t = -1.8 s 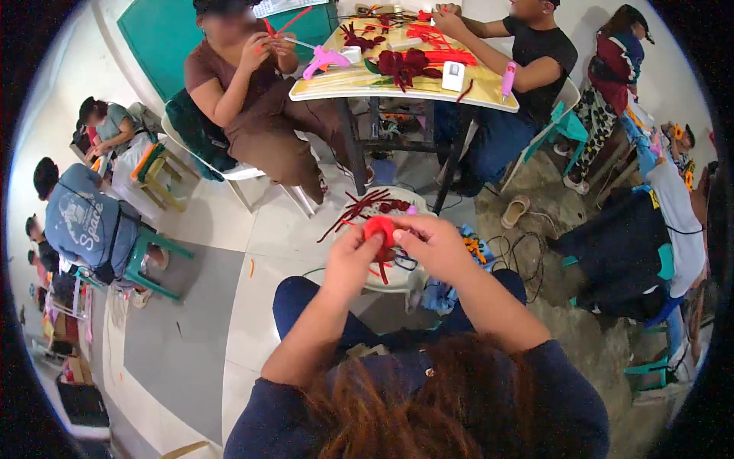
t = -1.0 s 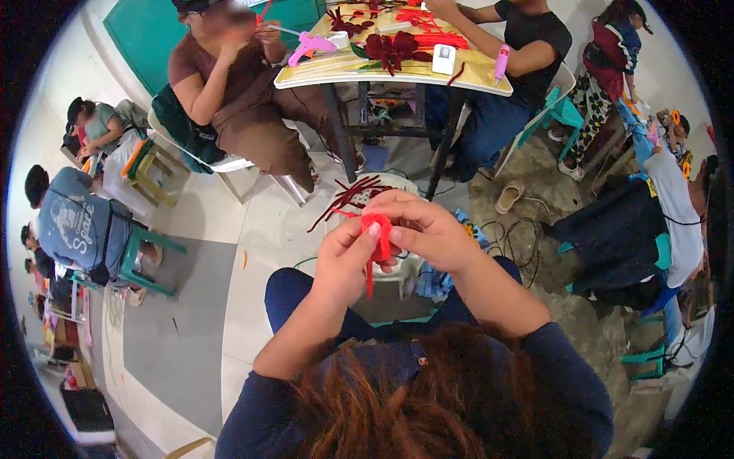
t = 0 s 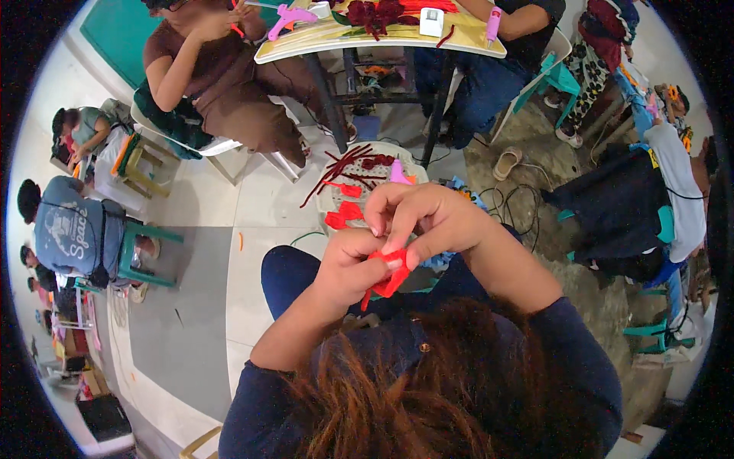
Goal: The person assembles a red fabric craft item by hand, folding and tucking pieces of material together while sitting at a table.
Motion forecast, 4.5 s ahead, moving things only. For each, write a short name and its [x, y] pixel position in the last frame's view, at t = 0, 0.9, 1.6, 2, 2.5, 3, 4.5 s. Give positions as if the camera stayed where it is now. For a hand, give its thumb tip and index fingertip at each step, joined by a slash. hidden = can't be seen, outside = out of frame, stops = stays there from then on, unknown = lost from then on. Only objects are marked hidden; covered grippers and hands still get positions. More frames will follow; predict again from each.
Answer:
red pipe-cleaner rosebud with stem: [390, 271] [372, 217] [374, 226] [383, 228] [385, 227] [390, 254] [365, 199]
left hand: [393, 259]/[400, 266] [375, 214]/[378, 201] [377, 224]/[376, 205] [386, 218]/[393, 204] [387, 221]/[402, 220] [392, 242]/[401, 237] [366, 207]/[357, 174]
right hand: [413, 272]/[394, 254] [395, 233]/[373, 198] [401, 242]/[376, 210] [401, 235]/[389, 210] [402, 227]/[381, 204] [411, 250]/[387, 227] [374, 201]/[381, 186]

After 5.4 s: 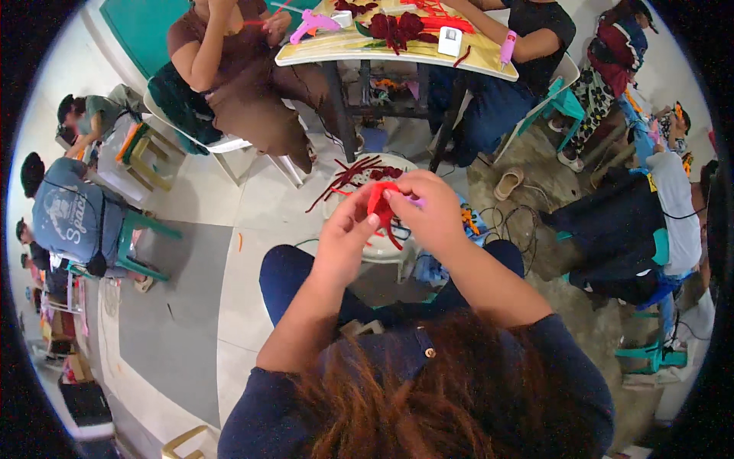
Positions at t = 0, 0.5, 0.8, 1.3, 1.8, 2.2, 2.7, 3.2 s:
red pipe-cleaner rosebud with stem: [382, 199] [295, 219] [300, 212] [322, 201] [344, 206] [358, 206] [365, 219] [347, 215]
red pipe-cleaner petal with stem: [357, 216] [357, 216] [357, 221] [353, 202] [371, 216] [377, 229] [372, 253] [386, 219]
left hand: [378, 215]/[372, 183] [294, 216]/[297, 212] [309, 213]/[312, 210] [339, 204]/[351, 185] [354, 225]/[373, 201] [367, 225]/[390, 221] [386, 241]/[392, 240] [363, 226]/[380, 221]
right hand: [390, 196]/[395, 191] [367, 230]/[373, 223] [371, 232]/[376, 229] [366, 234]/[375, 228] [379, 222]/[380, 197] [396, 229]/[390, 213] [400, 244]/[397, 235] [403, 214]/[401, 202]

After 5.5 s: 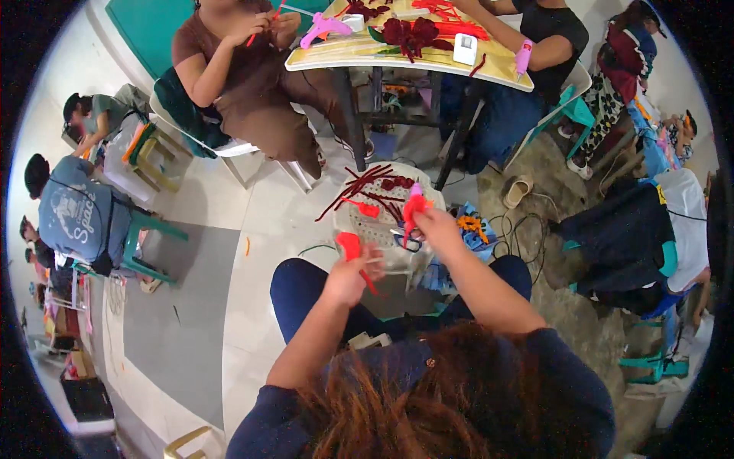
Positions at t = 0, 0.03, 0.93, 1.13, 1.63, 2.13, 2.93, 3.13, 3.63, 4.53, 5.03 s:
red pipe-cleaner rosebud with stem: [349, 244] [343, 244] [276, 293] [303, 281] [335, 233] [359, 222] [364, 250] [364, 254] [359, 244] [366, 252] [376, 255]
red pipe-cleaner petal with stem: [415, 209] [420, 207] [381, 231] stops
red pipe-cleaner petal with stem: hidden hidden [344, 239] [344, 239] [353, 242] [380, 238] [396, 252] [393, 258] [385, 276] [388, 284] [389, 291]
left hand: [362, 246]/[370, 242] [355, 246]/[364, 242] [295, 287]/[296, 280] [319, 279]/[321, 273] [347, 236]/[344, 244] [368, 235]/[366, 235] [384, 253]/[388, 251] [382, 255]/[387, 250] [372, 248]/[395, 266] [381, 263]/[401, 273] [393, 276]/[399, 273]
right hand: [410, 218]/[410, 223] [418, 213]/[415, 220] [478, 232]/[480, 249] [464, 254]/[470, 271] [400, 273]/[413, 279] [404, 252]/[409, 246] [400, 250]/[398, 235] [402, 252]/[399, 237] [402, 266]/[401, 255] [403, 273]/[402, 261] [407, 282]/[401, 270]

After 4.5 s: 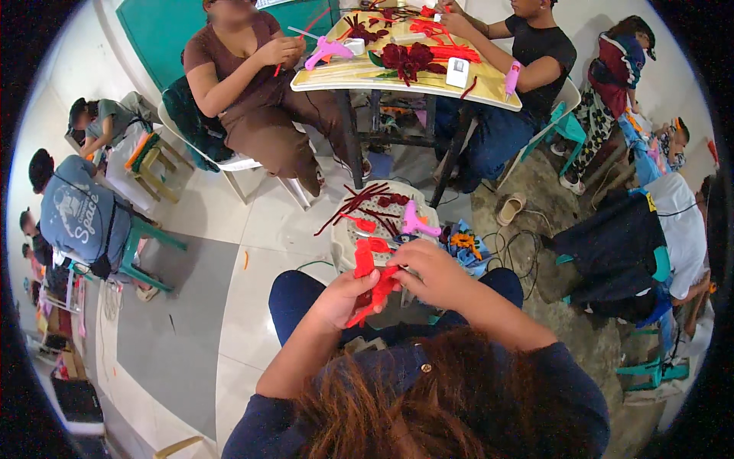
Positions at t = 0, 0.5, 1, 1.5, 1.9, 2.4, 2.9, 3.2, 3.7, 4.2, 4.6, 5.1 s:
red pipe-cleaner rosebud with stem: [364, 258] [373, 261] [373, 269] [372, 272] [370, 265] [357, 272] [349, 253] [360, 266] [361, 262] [360, 260] [354, 254] [353, 258]
red pipe-cleaner petal with stem: [383, 287] [384, 293] [388, 292] [385, 294] [383, 290] [388, 289] [380, 260] stops
left hand: [377, 268]/[396, 279] [388, 280]/[393, 279] [384, 290]/[394, 278] [383, 290]/[390, 280] [380, 285]/[389, 276] [382, 281]/[380, 275] [376, 266]/[376, 256] [376, 266]/[371, 254] [378, 262]/[375, 253] [375, 262]/[371, 247] stops
right hand: [397, 277]/[396, 266] [400, 286]/[395, 274] [404, 289]/[402, 278] [403, 290]/[397, 281] [399, 281]/[399, 271] [395, 279]/[397, 267] [392, 271]/[392, 251] [391, 270]/[394, 256] [389, 262]/[392, 253] [389, 265]/[392, 253] [391, 273]/[394, 262] [394, 269]/[395, 260]

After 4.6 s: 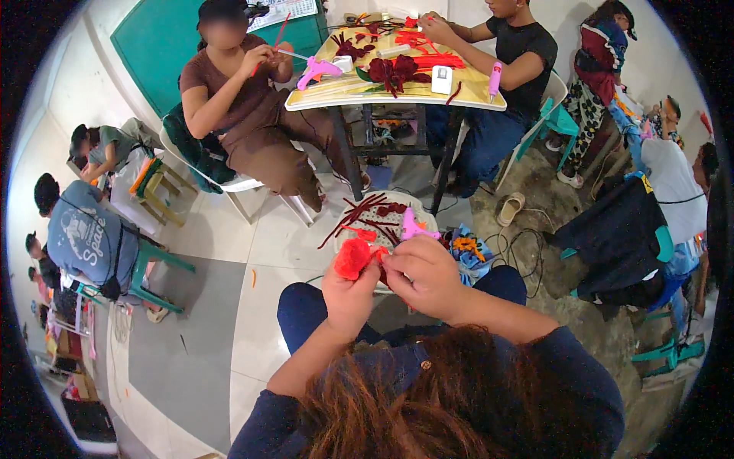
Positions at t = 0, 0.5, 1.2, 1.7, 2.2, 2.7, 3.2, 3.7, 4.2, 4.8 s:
red pipe-cleaner rosebud with stem: [352, 258] [352, 262] [329, 257] [351, 250] [329, 244] [338, 248] [357, 263] [351, 265] [342, 276] [336, 279]
red pipe-cleaner petal with stem: [380, 257] [379, 258] [371, 256] [371, 247] [369, 245] [374, 260] [388, 266] [383, 264] [376, 275] [372, 278]
left hand: [375, 261]/[374, 252] [375, 261]/[372, 250] [356, 254]/[358, 242] [369, 255]/[366, 242] [350, 247]/[348, 238] [360, 252]/[360, 238] [384, 262]/[373, 242] [388, 269]/[388, 257] [382, 278]/[380, 263] [384, 279]/[372, 266]
right hand: [387, 273]/[388, 261] [389, 268]/[389, 259] [392, 278]/[388, 256] [388, 272]/[382, 255] [386, 273]/[382, 250] [385, 269]/[379, 254] [399, 262]/[381, 260] [403, 265]/[384, 267] [393, 287]/[392, 264] [390, 293]/[396, 281]

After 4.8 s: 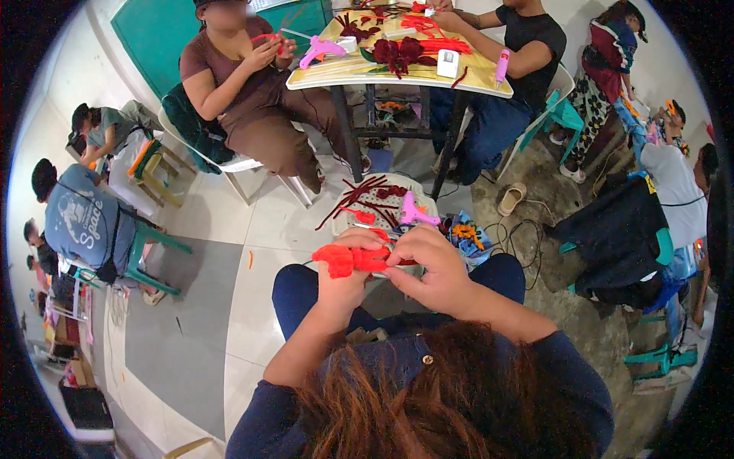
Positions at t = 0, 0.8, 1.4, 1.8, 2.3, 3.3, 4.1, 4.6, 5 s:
red pipe-cleaner rosebud with stem: [334, 259] [354, 234] [367, 222] [368, 222] [370, 223] [358, 230] [340, 226] [347, 225] [352, 223]
red pipe-cleaner petal with stem: [370, 259] [382, 241] [393, 244] [397, 236] [397, 240] [387, 239] [374, 231] [382, 231] [386, 235]
left hand: [383, 260]/[371, 247] [383, 251]/[378, 233] [376, 241]/[384, 235] [369, 235]/[385, 237] [375, 241]/[388, 244] [379, 249]/[385, 249] [358, 241]/[365, 239] [367, 244]/[371, 238] [376, 247]/[377, 242]
right hand: [389, 275]/[396, 263] [398, 248]/[399, 234] [397, 249]/[402, 230] [396, 239]/[396, 223] [394, 247]/[393, 224] [387, 246]/[386, 235] [381, 241]/[377, 227] [375, 241]/[377, 235] [376, 237]/[378, 233]

